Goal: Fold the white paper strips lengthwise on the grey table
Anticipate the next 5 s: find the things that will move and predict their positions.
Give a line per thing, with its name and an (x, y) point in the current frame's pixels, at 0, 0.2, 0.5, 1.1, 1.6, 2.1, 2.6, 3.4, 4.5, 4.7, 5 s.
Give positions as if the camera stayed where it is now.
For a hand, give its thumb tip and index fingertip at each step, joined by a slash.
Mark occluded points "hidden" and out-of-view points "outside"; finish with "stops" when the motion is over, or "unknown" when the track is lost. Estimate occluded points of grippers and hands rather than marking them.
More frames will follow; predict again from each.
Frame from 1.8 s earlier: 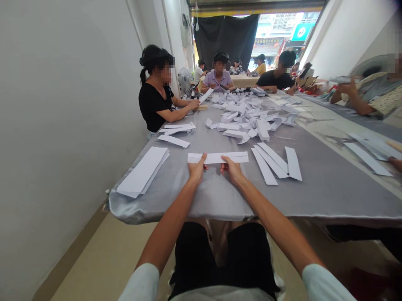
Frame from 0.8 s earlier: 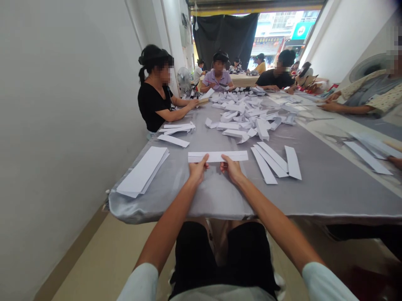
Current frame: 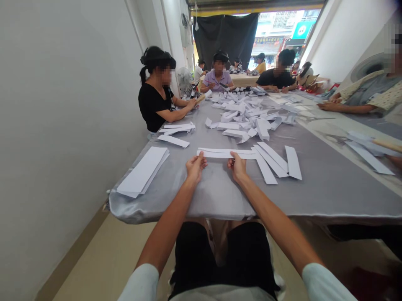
white paper strip: (226, 154) (223, 154) (228, 153) (215, 157) (224, 154) (224, 153) (221, 165) (208, 184) (212, 190) (214, 193) (211, 190)
left hand: (205, 152)/(203, 157) (209, 152)/(207, 160) (203, 151)/(202, 157) (207, 150)/(206, 160) (201, 151)/(200, 158) (200, 152)/(199, 154) (195, 150)/(202, 155) (215, 161)/(213, 156) (216, 160)/(215, 159) (217, 161)/(214, 163) (216, 160)/(213, 162)
right hand: (230, 152)/(234, 157) (227, 153)/(230, 157) (234, 151)/(237, 156) (219, 155)/(223, 164) (228, 151)/(230, 158) (243, 146)/(243, 151) (238, 151)/(240, 151) (219, 157)/(216, 157) (216, 159)/(220, 164) stops

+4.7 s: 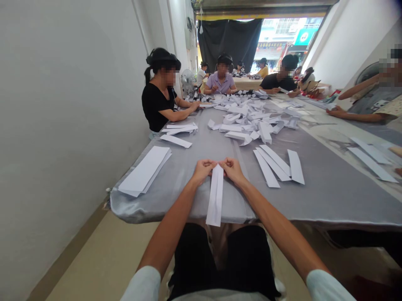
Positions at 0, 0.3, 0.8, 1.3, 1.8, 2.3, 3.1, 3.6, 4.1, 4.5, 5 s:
white paper strip: (216, 194) (213, 192) (210, 192) (208, 189) (208, 186) (211, 181) (233, 157) (215, 152) (200, 157) (198, 158) (208, 158)
left hand: (220, 162)/(216, 164) (219, 161)/(215, 163) (218, 160)/(215, 163) (218, 160)/(217, 163) (218, 160)/(218, 163) (223, 167)/(220, 166) (215, 160)/(212, 159) (203, 153)/(196, 152) (216, 159)/(212, 162) (213, 156)/(209, 161) (203, 153)/(198, 155)
right hand: (218, 161)/(223, 167) (219, 159)/(221, 165) (217, 160)/(221, 167) (217, 162)/(221, 169) (222, 157)/(225, 171) (221, 158)/(225, 168) (260, 146)/(254, 156) (231, 154)/(234, 155) (220, 159)/(217, 164) (217, 162)/(216, 169) (227, 155)/(227, 161)

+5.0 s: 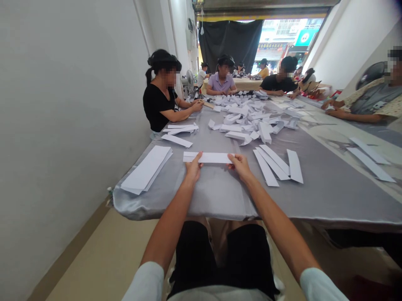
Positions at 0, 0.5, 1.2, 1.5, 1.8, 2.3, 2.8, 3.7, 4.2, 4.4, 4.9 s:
white paper strip: (208, 157) (217, 155) (205, 151) (217, 146) (207, 151) (208, 150) (208, 154) (203, 156) (199, 151) (199, 152) (198, 155)
left hand: (204, 152)/(199, 154) (197, 150)/(196, 153) (212, 156)/(209, 159) (198, 151)/(195, 154) (213, 157)/(211, 159) (205, 153)/(203, 157) (188, 149)/(187, 153) (217, 158)/(219, 164) (214, 161)/(210, 160) unknown
right hand: (227, 154)/(227, 160) (236, 150)/(236, 156) (219, 159)/(220, 162) (229, 154)/(231, 156) (221, 158)/(222, 160) (220, 159)/(222, 161) (221, 159)/(223, 162) (222, 164)/(216, 160) stops

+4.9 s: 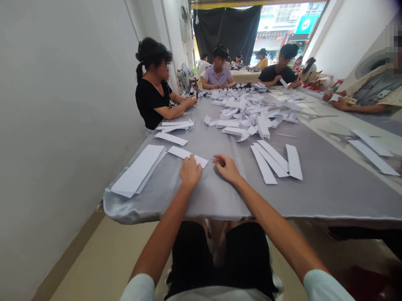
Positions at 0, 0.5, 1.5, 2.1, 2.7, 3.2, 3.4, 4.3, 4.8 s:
white paper strip: (188, 156) (185, 149) (169, 144) stops
white paper strip: (139, 169) (139, 169) (139, 169) (137, 167) (135, 165) (137, 168) (192, 159) (221, 174) (223, 173)
left hand: (199, 164)/(193, 157) (203, 159)/(194, 155) (163, 160)/(154, 151) unknown
right hand: (218, 165)/(213, 157) (218, 163)/(213, 158) (218, 163)/(213, 158) (218, 163)/(214, 158) (218, 164)/(213, 159) (219, 164)/(214, 160) (215, 161)/(213, 158) (212, 159)/(208, 159) (215, 160)/(214, 152)

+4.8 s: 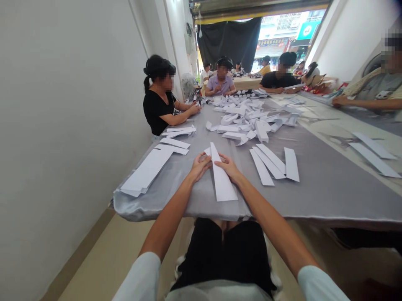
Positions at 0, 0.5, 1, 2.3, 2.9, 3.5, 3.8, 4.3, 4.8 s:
white paper strip: (221, 174) (221, 176) (212, 183) (221, 179) (227, 183) (217, 174) (217, 175) (208, 186) (207, 187)
left hand: (211, 157)/(209, 153) (211, 154)/(214, 154) (219, 160)/(219, 156) (213, 157)/(205, 153) (216, 157)/(219, 158) (211, 154)/(207, 153) (209, 153)/(208, 154) (216, 160)/(217, 158) (217, 161)/(218, 160)
right hand: (215, 162)/(215, 155) (219, 161)/(212, 157) (218, 159)/(211, 160) (223, 154)/(209, 160) (219, 153)/(212, 161) (213, 160)/(208, 165) (210, 166)/(209, 166) (216, 158)/(217, 156) (217, 158)/(216, 155)

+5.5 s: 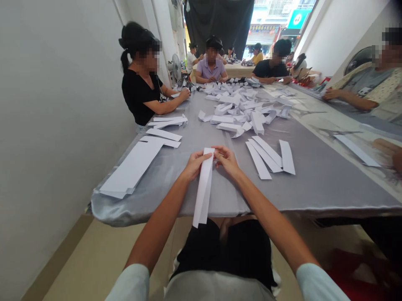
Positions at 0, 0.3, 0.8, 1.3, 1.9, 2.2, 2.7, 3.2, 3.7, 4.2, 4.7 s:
white paper strip: (204, 186) (205, 186) (204, 186) (203, 187) (205, 188) (214, 190) (200, 136) (202, 126) (199, 131) (201, 135) (201, 139)
left hand: (213, 155)/(214, 155) (214, 156)/(215, 154) (214, 157)/(215, 154) (214, 157)/(215, 154) (216, 158)/(211, 151) (211, 160)/(213, 151) (211, 156)/(209, 158) (215, 159)/(211, 160) (213, 158)/(208, 161) stops
right hand: (214, 152)/(212, 148) (213, 152)/(212, 148) (214, 153)/(212, 150) (213, 153)/(213, 150) (213, 154)/(217, 156) (213, 155)/(216, 157) (218, 150)/(217, 155) (212, 153)/(214, 158) stops

